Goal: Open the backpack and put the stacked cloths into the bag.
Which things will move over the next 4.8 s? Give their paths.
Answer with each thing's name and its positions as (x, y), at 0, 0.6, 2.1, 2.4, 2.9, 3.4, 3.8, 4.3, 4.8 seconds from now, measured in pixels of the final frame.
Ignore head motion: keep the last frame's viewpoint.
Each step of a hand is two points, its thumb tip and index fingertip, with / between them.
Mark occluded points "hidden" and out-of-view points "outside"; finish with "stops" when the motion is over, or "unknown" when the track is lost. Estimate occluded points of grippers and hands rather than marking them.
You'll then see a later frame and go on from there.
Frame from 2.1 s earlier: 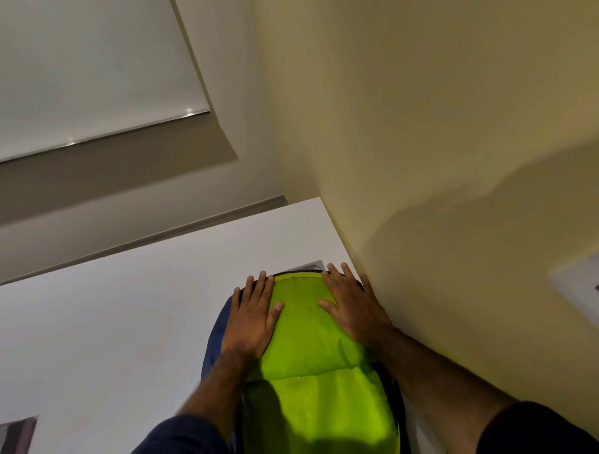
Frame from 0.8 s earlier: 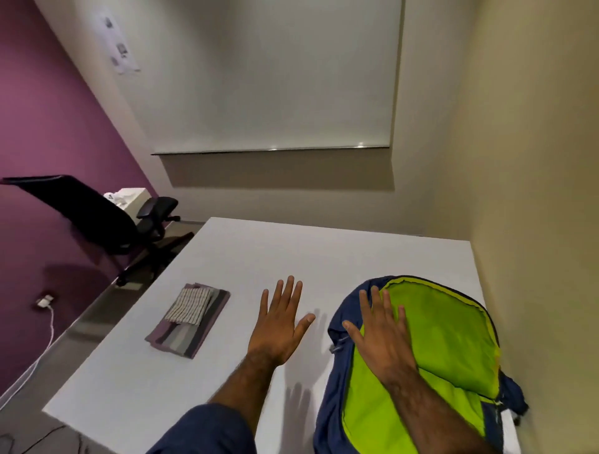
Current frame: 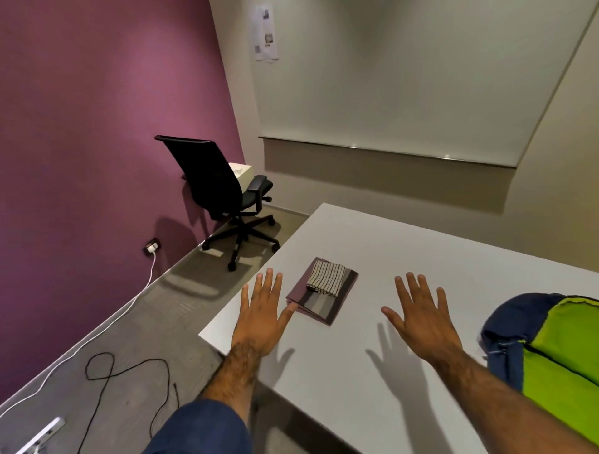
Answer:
stack of folded cloths: (323, 288) (323, 288) (333, 304) (333, 304) (359, 313) (536, 376) (588, 438) outside (592, 437)
left hand: (294, 303)/(277, 271) (289, 285)/(280, 259) (328, 278)/(322, 261) (328, 280)/(321, 265) (354, 291)/(349, 285) (527, 357)/(515, 340) outside/(554, 388) (598, 426)/(587, 379) outside
right hand: (389, 306)/(402, 276) (353, 294)/(367, 275) (336, 299)/(363, 307) (335, 302)/(344, 309) (378, 311)/(389, 311) outside outside outside outside

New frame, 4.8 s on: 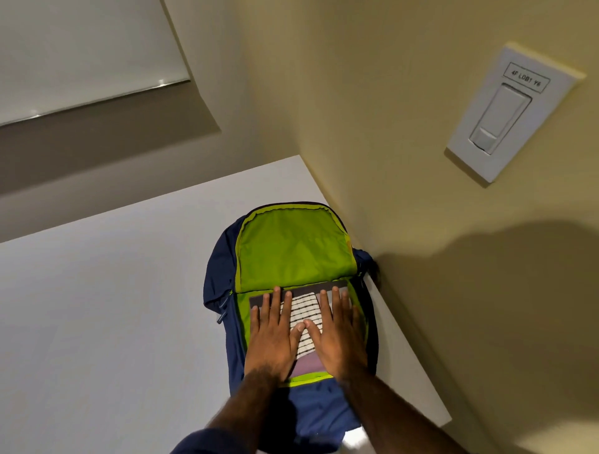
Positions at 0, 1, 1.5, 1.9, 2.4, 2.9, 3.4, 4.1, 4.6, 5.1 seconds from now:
navy backpack with lime green lining: (292, 304) (292, 304) (292, 304) (292, 304) (292, 304) (292, 304) (292, 304) (303, 280) (298, 277) (299, 299)
left hand: (298, 320)/(285, 292) (275, 382)/(276, 382) (279, 409)/(291, 378) (261, 400)/(259, 360) (213, 416)/(207, 362) (190, 360)/(174, 318) (239, 300)/(208, 242) (265, 207)/(250, 189) (260, 212)/(263, 208) (265, 227)/(263, 259)
right hand: (309, 320)/(324, 300) (375, 351)/(351, 311) (368, 363)/(347, 337) (339, 385)/(338, 350) (309, 409)/(328, 352) (340, 342)/(350, 283) (357, 258)/(363, 206) (313, 223)/(319, 190) (312, 216)/(314, 186) (321, 224)/(329, 236)

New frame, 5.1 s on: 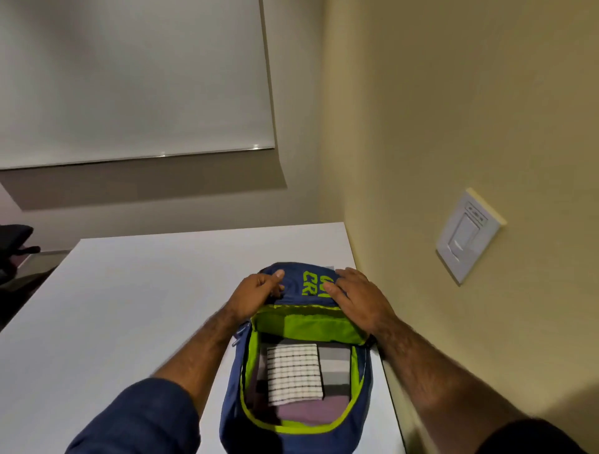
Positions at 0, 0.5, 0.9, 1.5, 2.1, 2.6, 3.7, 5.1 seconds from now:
navy backpack with lime green lining: (301, 346) (303, 369) (303, 367) (302, 364) (302, 364) (302, 364) (309, 362) (304, 365)
left hand: (285, 274)/(278, 299) (301, 387)/(295, 354) outside/(271, 449) (241, 439)/(236, 403) (195, 418)/(215, 360) (191, 334)/(214, 304) (237, 327)/(257, 301) (237, 329)/(257, 304)
right hand: (326, 284)/(336, 296) (329, 429)/(339, 388) outside/(327, 417) outside/(306, 415) outside/(309, 421) (260, 389)/(265, 383) (240, 336)/(247, 327) (233, 371)/(240, 367)

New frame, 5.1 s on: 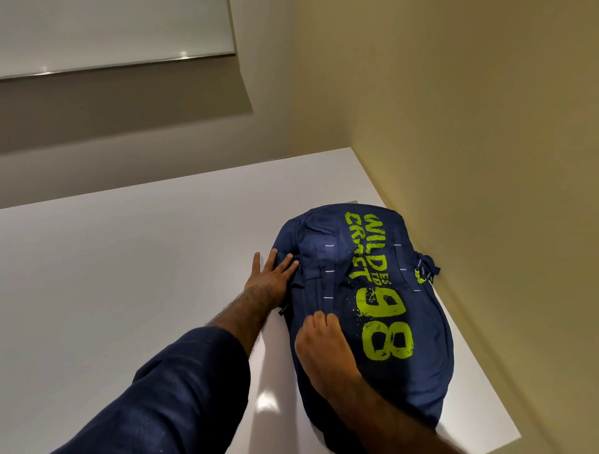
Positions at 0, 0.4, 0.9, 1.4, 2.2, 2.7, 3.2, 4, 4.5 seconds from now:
navy backpack with lime green lining: (365, 314) (358, 315) (362, 314) (369, 316) (364, 323) (357, 318) (351, 315) (351, 318) (376, 315)
left hand: (278, 292)/(294, 259) (283, 291)/(293, 258) (332, 396)/(323, 403) (355, 389)/(348, 410) (414, 387)/(380, 339) (424, 383)/(406, 340) (421, 386)/(403, 341) (319, 335)/(283, 320) (406, 339)/(355, 321)
right hand: (307, 345)/(313, 339) (367, 437)/(368, 435) (350, 421)/(370, 429) (377, 425)/(373, 428) (458, 380)/(457, 386) (471, 384)/(466, 383) (449, 286)/(443, 283) (423, 341)/(413, 321) (431, 321)/(424, 297)

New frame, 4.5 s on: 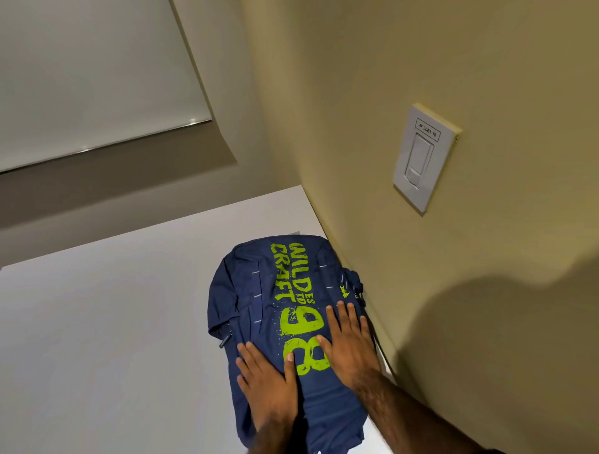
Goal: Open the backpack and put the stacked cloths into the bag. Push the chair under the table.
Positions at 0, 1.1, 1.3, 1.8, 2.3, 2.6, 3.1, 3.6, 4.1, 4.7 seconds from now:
navy backpack with lime green lining: (290, 332) (298, 312) stops
left hand: (288, 349)/(253, 336) (177, 350)/(153, 321) (97, 372)/(79, 323) outside outside outside outside outside unknown
right hand: (316, 332)/(329, 313) (212, 336)/(254, 296) (141, 374)/(187, 294) outside/(36, 341) outside outside outside outside unknown

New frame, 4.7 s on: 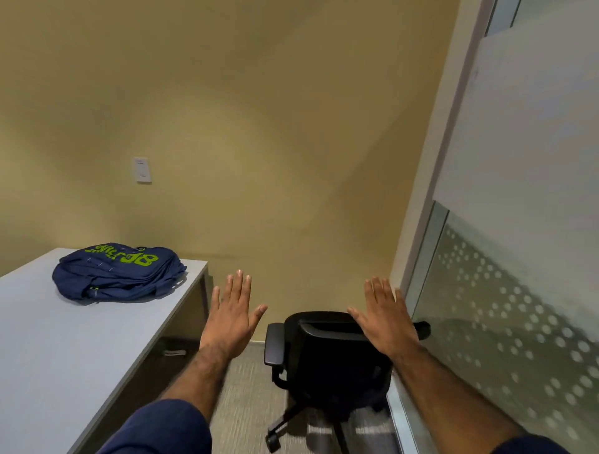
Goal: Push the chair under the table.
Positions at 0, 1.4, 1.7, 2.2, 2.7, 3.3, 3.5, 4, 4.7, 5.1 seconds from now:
black office chair: (335, 360) (335, 360) (362, 317) (365, 325) (368, 336) (351, 376) (341, 396) (325, 412) (303, 370) (287, 352)
left hand: (261, 304)/(244, 273) (347, 302)/(323, 292) (343, 297)/(318, 289) (347, 310)/(321, 300) (347, 323)/(318, 312) (322, 359)/(291, 342) (305, 379)/(275, 361) (286, 396)/(254, 380) (264, 367)/(230, 363) (252, 351)/(216, 354)
right hand: (353, 305)/(370, 278) (391, 308)/(400, 301) (392, 305)/(398, 299) (392, 314)/(396, 307) (391, 328)/(393, 316) (378, 361)/(389, 343) (373, 376)/(387, 355) (363, 384)/(370, 358) (326, 341)/(331, 322) (306, 323)/(310, 306)

